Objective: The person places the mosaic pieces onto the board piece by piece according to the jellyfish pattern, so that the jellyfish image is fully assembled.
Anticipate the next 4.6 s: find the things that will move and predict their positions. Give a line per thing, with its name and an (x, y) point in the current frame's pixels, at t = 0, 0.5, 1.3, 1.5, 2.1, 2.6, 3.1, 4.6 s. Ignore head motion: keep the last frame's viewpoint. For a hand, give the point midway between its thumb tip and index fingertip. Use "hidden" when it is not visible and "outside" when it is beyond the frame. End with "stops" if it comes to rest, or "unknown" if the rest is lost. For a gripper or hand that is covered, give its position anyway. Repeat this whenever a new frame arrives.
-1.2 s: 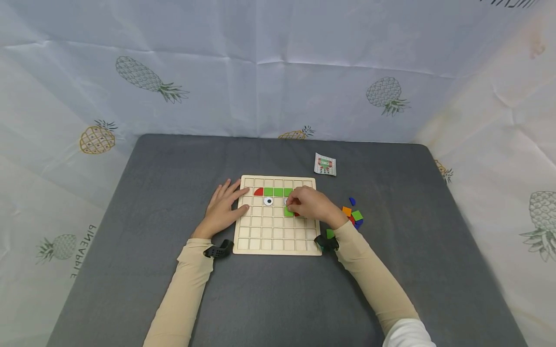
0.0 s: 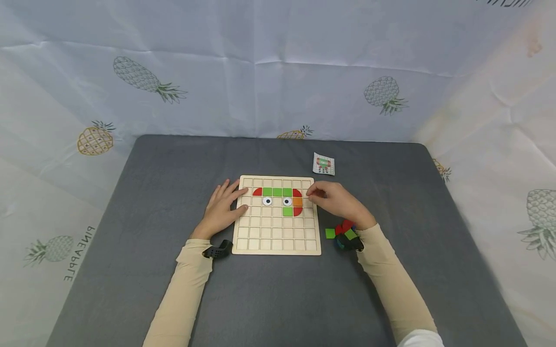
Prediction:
green square tile: (356, 215) (356, 215) (356, 214) (357, 217) (357, 218) (358, 215) (333, 192) (277, 208)
right hand: (308, 199) (337, 196) (358, 212) (358, 215) (360, 218) (361, 215) (338, 192) (277, 206)

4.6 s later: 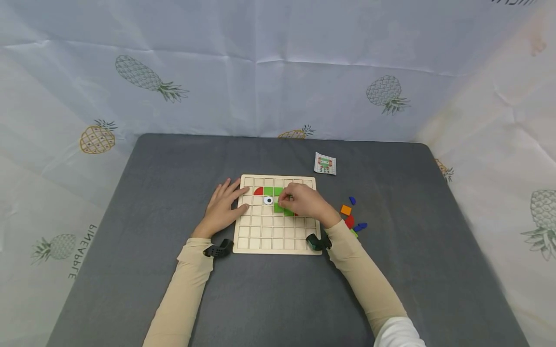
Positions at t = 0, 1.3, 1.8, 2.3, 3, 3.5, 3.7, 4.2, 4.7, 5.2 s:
green square tile: (331, 233) (331, 233) (331, 233) (331, 233) (331, 229) (313, 213) (301, 206) (271, 205) (267, 209) (267, 210)
right hand: (278, 206) (282, 214) (308, 217) (324, 230) (329, 233) (311, 218) (299, 211) (268, 209) (264, 212) (264, 213)

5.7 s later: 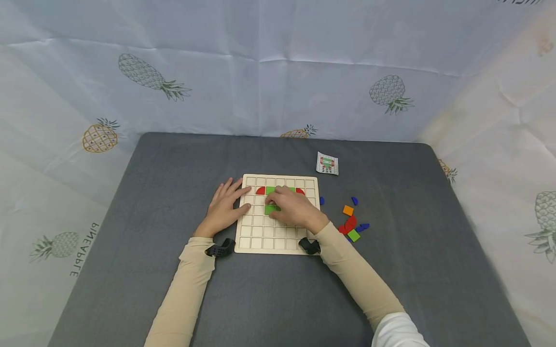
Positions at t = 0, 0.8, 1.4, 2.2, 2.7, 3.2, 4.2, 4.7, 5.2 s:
red quarter-circle tile: (352, 220) (352, 220) (352, 220) (352, 220) (352, 220) (352, 220) (355, 217) (335, 198) (305, 184)
right hand: (266, 212) (285, 200) (309, 203) (348, 209) (351, 212) (351, 214) (354, 220) (336, 199) (302, 188)

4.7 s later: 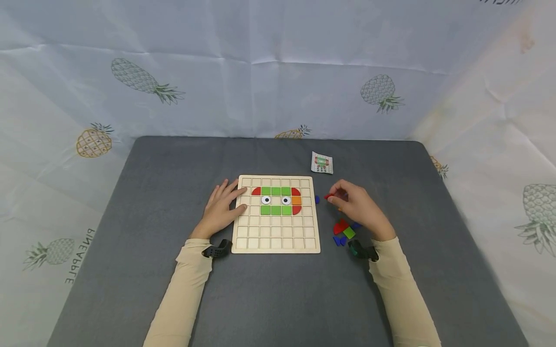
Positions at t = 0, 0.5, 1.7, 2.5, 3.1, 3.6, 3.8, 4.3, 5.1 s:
red quarter-circle tile: (328, 196) (299, 183) (255, 203) (254, 210) stops
right hand: (330, 198) (296, 187) (258, 204) (255, 209) (256, 209) (271, 197) (292, 188) (324, 185) (347, 183)

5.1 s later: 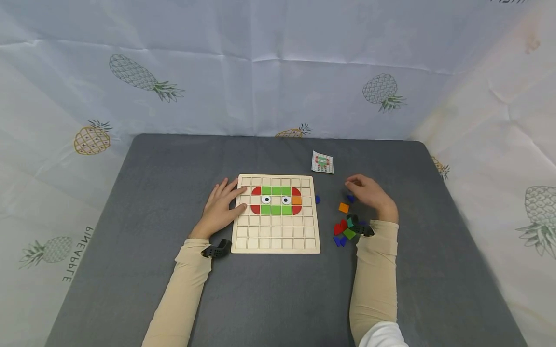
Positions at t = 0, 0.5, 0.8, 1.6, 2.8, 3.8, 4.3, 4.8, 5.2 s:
orange square tile: (343, 207) (343, 207) (343, 207) (338, 198) (318, 178) (279, 169) (260, 177) (255, 191) (255, 196)
right hand: (348, 183) (348, 189) (347, 198) (344, 195) (320, 178) (282, 169) (261, 176) (256, 190) (254, 195)

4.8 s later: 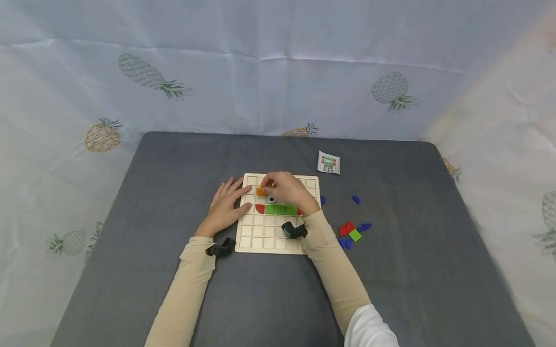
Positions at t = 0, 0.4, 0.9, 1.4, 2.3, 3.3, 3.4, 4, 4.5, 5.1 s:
right hand: (261, 189) (259, 194) (258, 197) (259, 197) (268, 184) (319, 199) (324, 202) (348, 216) (356, 233) (355, 232)

